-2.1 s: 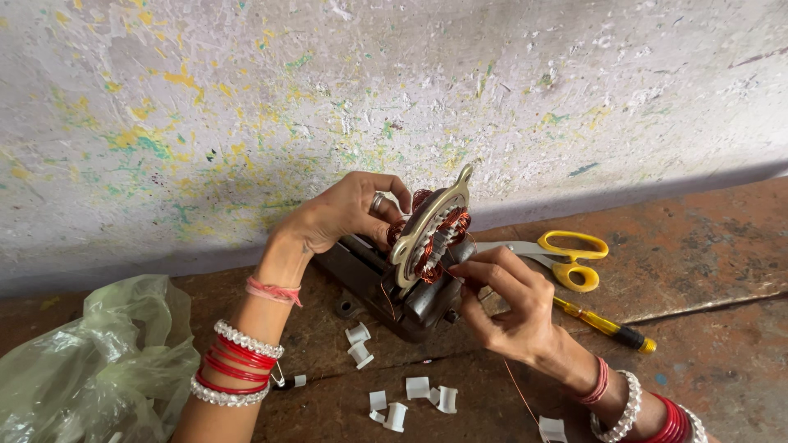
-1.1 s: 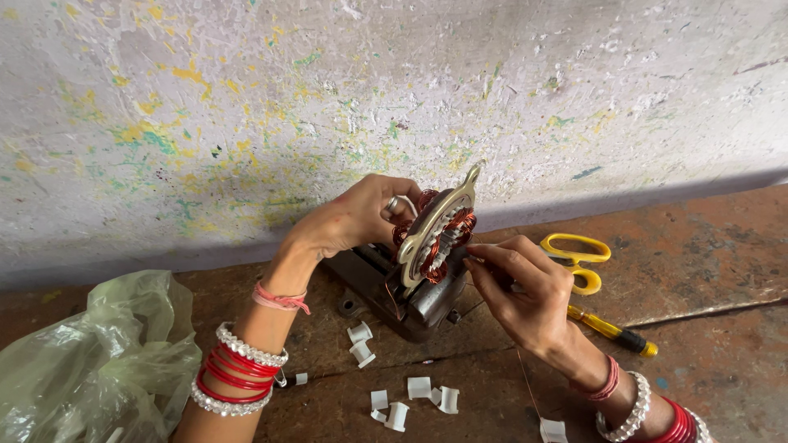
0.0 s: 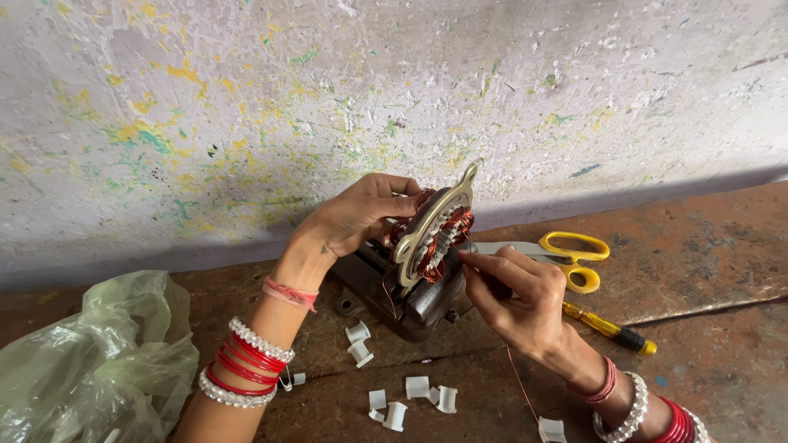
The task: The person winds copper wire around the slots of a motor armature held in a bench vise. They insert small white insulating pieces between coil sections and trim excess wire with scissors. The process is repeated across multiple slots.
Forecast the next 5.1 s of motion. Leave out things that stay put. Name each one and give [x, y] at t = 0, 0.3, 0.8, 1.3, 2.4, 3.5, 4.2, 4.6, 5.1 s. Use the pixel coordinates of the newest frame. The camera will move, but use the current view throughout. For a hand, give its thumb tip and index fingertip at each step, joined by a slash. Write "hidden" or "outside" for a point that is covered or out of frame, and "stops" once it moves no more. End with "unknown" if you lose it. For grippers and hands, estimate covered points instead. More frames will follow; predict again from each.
thin copper wire strand: [510, 357] [510, 358] [517, 363] [523, 368] [519, 358] [523, 362] [520, 358] [526, 369] [520, 396]
left hand: [421, 206]/[428, 210] [427, 200]/[432, 207] [395, 233]/[404, 217] [414, 211]/[422, 208] [405, 243]/[429, 210] [405, 241]/[419, 213] [406, 240]/[422, 218] [397, 240]/[425, 220] [417, 230]/[421, 224]
right hand: [471, 271]/[465, 253] [474, 272]/[464, 254] [479, 270]/[472, 255] [474, 271]/[471, 247] [466, 266]/[464, 255] [465, 270]/[462, 256] [470, 267]/[466, 247] [484, 264]/[473, 244] [493, 278]/[478, 280]

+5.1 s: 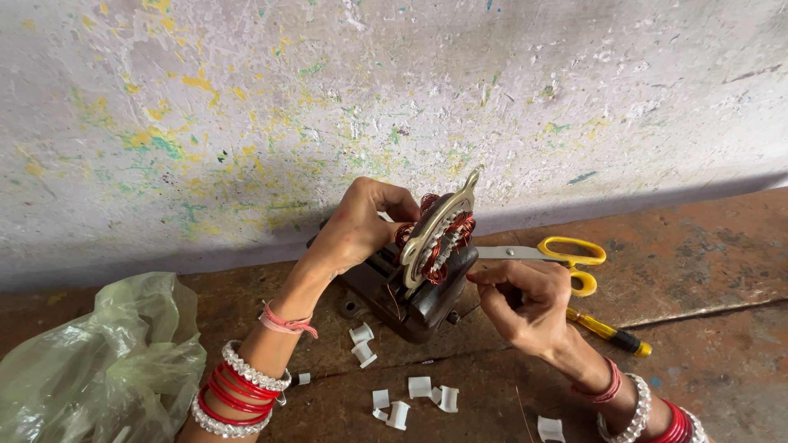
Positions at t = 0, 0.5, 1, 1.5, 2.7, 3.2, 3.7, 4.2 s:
thin copper wire strand: [518, 394] [517, 372] [520, 371] [520, 370] [522, 370] [521, 368] [480, 270] [518, 361]
left hand: [419, 233]/[422, 228] [412, 249]/[422, 233] [410, 239]/[424, 228] [406, 252]/[418, 242] [407, 236]/[410, 239] [406, 248]/[416, 248] [408, 249]/[420, 243] [400, 243]/[417, 237]
right hand: [492, 280]/[478, 282] [467, 276]/[462, 245] [475, 278]/[456, 255] [479, 278]/[458, 254] [471, 273]/[454, 266] [471, 272]/[458, 264] [501, 274]/[491, 281] [461, 272]/[457, 261]

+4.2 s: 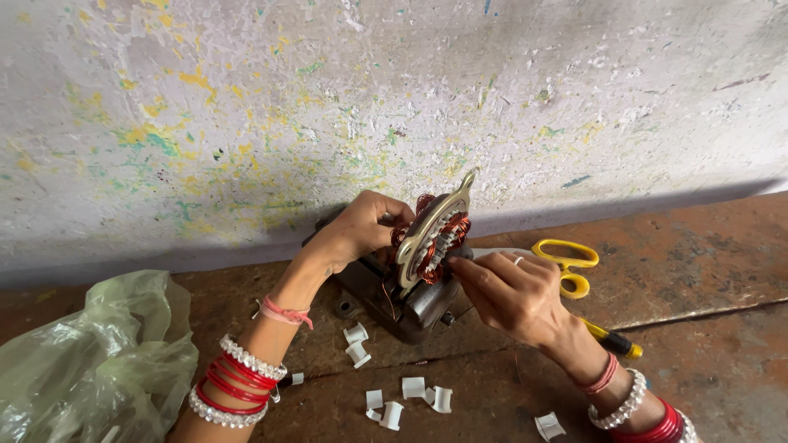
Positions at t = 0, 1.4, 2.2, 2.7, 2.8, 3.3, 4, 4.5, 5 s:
thin copper wire strand: [516, 359] [468, 269] [479, 307] [481, 307] [482, 306] [476, 309] [465, 324] stops
left hand: [400, 244]/[417, 238] [460, 266]/[422, 237] [452, 264]/[425, 246] [457, 275]/[407, 235] [457, 277]/[401, 232] [451, 278]/[415, 240] [448, 282]/[422, 250] [449, 282]/[423, 258] [450, 276]/[420, 250]
right hand: [461, 272]/[457, 261] [481, 273]/[470, 252] [492, 272]/[489, 273] [482, 281]/[481, 260] [480, 282]/[476, 256] [471, 278]/[469, 257] [473, 288]/[454, 259] stops

